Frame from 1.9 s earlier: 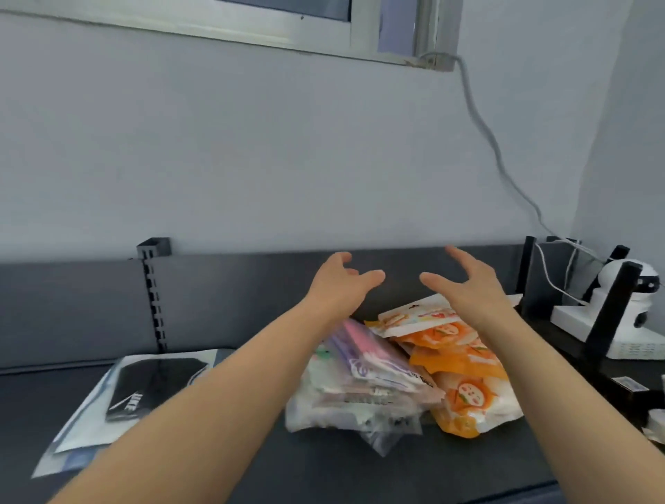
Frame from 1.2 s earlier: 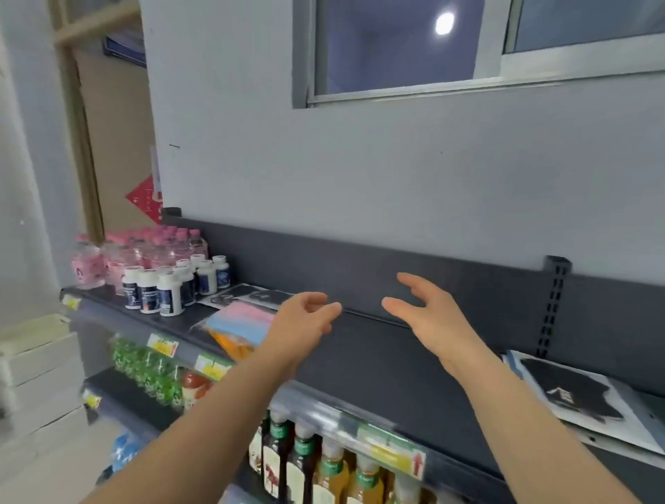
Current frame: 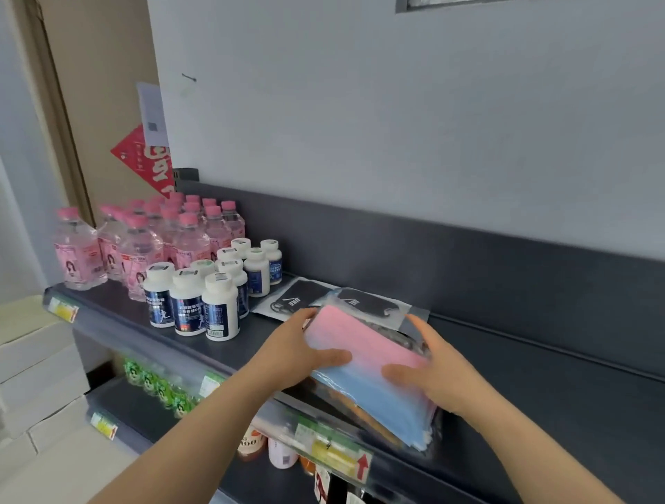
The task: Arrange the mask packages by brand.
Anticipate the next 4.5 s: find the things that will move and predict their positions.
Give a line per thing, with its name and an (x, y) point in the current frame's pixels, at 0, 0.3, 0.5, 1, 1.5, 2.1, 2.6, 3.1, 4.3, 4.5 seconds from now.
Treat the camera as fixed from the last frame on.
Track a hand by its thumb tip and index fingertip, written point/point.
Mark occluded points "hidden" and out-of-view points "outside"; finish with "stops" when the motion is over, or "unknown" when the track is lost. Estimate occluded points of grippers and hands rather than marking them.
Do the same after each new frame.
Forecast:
pink and blue gradient mask pack: (372, 372) (378, 366) (412, 325) (443, 352) (478, 376) stops
stack of black mask packs: (338, 304) (338, 304) (338, 304) (353, 323) (343, 309) (345, 312) (344, 311) (342, 303) (498, 294) (640, 335)
left hand: (351, 355)/(323, 311) (353, 340)/(332, 302) (339, 300)/(322, 276) (357, 346)/(327, 310) (321, 309)/(305, 280) (309, 292)/(288, 288) (321, 290)/(295, 288) (324, 292)/(291, 273) (449, 267)/(444, 263) (561, 296)/(557, 296)
right hand: (379, 367)/(405, 310) (398, 356)/(416, 323) (453, 327)/(465, 316) (494, 362)/(511, 343) (363, 322)/(374, 286) (377, 316)/(383, 303) (368, 314)/(372, 300) (367, 315)/(372, 293) (587, 339)/(654, 312) outside

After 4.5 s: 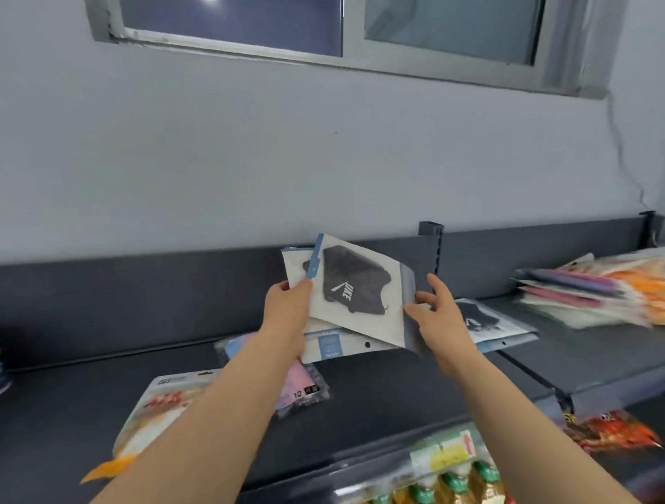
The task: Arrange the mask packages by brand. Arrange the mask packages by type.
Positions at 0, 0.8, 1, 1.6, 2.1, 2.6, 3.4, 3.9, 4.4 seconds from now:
pink and blue gradient mask pack: (286, 376) (286, 376) (286, 376) (286, 376) (274, 369) (295, 374) (373, 373) (571, 337) (660, 305)
orange and white cartoon mask pack: (154, 418) (154, 418) (154, 418) (154, 418) (169, 427) (208, 361) (344, 320) (536, 290) (619, 266)
stack of black mask packs: (353, 294) (495, 314) (495, 314) (482, 311) stops
left hand: (311, 285)/(311, 284) (484, 292)/(442, 293) (475, 292)/(449, 293) (237, 344)/(194, 340) (183, 408)/(134, 398) (225, 360)/(212, 355) (342, 321)/(337, 312) (521, 293)/(508, 285) (607, 267)/(586, 261)
right hand: (410, 302)/(429, 272) (529, 313)/(528, 291) (507, 301)/(505, 278) (309, 317)/(303, 290) (275, 350)/(281, 320) (295, 330)/(301, 319) (404, 320)/(402, 295) (602, 308)/(605, 277) outside

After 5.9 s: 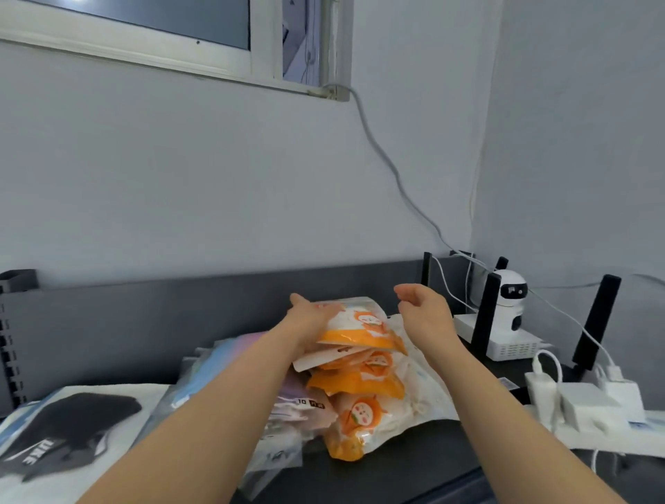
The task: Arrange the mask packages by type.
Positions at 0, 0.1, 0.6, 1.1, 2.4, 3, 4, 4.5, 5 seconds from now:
orange and white cartoon mask pack: (355, 324) (344, 336) stops
stack of black mask packs: (73, 431) (73, 431) (73, 431) (73, 431) outside outside outside outside outside
left hand: (340, 300)/(293, 294) (341, 304)/(304, 283) (242, 305)/(249, 308) outside outside outside outside outside outside
right hand: (407, 303)/(398, 284) (403, 308)/(390, 290) (372, 300)/(362, 281) (171, 355)/(158, 328) (30, 418)/(103, 372) (29, 452)/(74, 385) (10, 330)/outside outside/(23, 317) outside

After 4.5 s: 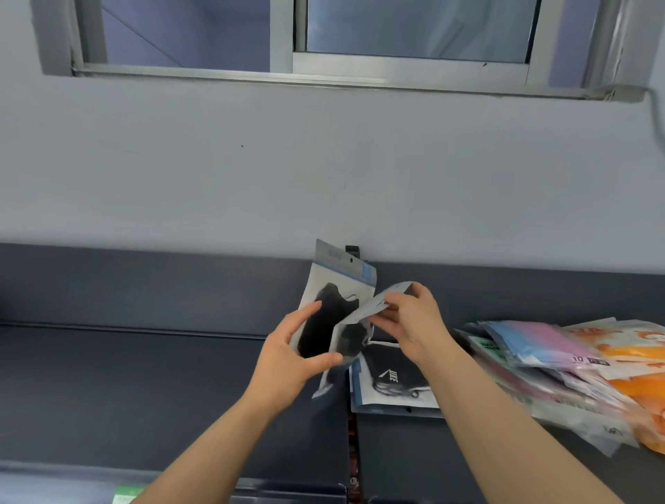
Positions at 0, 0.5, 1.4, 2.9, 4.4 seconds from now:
stack of black mask packs: (332, 312) (325, 325) (328, 348) (337, 385) (322, 346)
black mask pack with white backing: hidden hidden hidden (426, 410) (409, 381)
left hand: (342, 359)/(325, 303) (276, 308)/(269, 268) (299, 332)/(295, 320) (327, 359)/(308, 331) (309, 336)/(284, 296)
right hand: (383, 300)/(402, 279) (359, 302)/(363, 291) (427, 400)/(430, 363) (429, 378)/(444, 337) (402, 397)/(438, 341)

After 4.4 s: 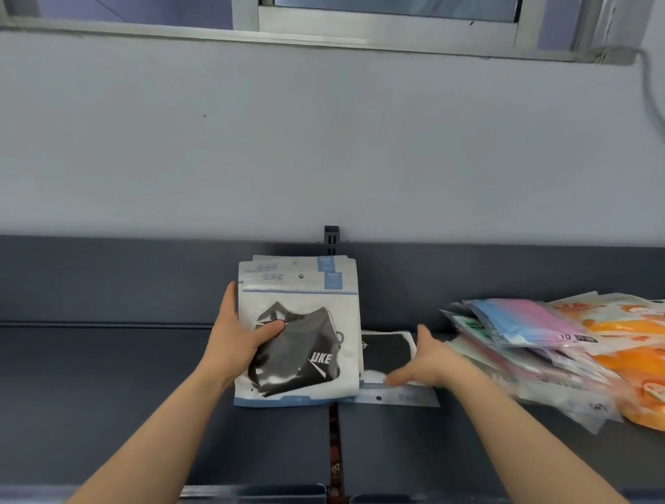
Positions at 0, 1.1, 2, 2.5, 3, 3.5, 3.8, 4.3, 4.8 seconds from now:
stack of black mask packs: (298, 335) (305, 315) (356, 310) (352, 311) (341, 310) (203, 305) outside outside outside
black mask pack with white backing: (393, 366) (355, 335) (356, 313) (351, 314) (341, 314) (204, 308) outside outside outside
left hand: (285, 325)/(256, 282) (284, 289)/(286, 276) (321, 319)/(299, 279) (316, 322)/(304, 295) (304, 327)/(297, 303) (155, 335)/(144, 306) outside outside outside
right hand: (386, 383)/(422, 323) (350, 280)/(329, 248) (390, 321)/(395, 287) (387, 335)/(383, 315) (376, 327)/(380, 293) (253, 316)/(244, 272) (63, 337)/(47, 288) outside (13, 319)/(26, 275)

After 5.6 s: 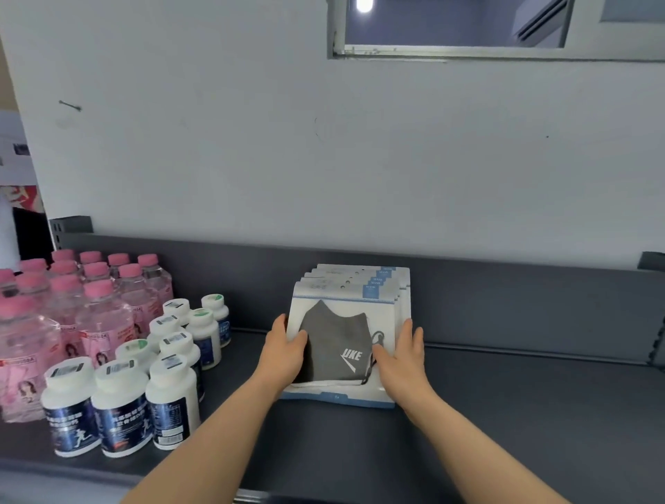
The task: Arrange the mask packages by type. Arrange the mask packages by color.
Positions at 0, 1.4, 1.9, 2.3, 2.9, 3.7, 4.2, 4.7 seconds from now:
stack of black mask packs: (345, 338) (336, 397) (344, 382) (356, 324) (360, 325) (429, 335) hidden hidden
black mask pack with white backing: (341, 344) (334, 402) (342, 387) (354, 330) (360, 333) (424, 341) hidden hidden
left hand: (301, 330)/(299, 318) (327, 362)/(283, 319) (337, 355)/(311, 331) (339, 308)/(292, 271) (334, 301)/(321, 274) outside outside outside
right hand: (377, 341)/(408, 316) (378, 382)/(391, 351) (385, 364)/(423, 323) (387, 316)/(431, 284) (404, 329)/(440, 300) outside outside outside

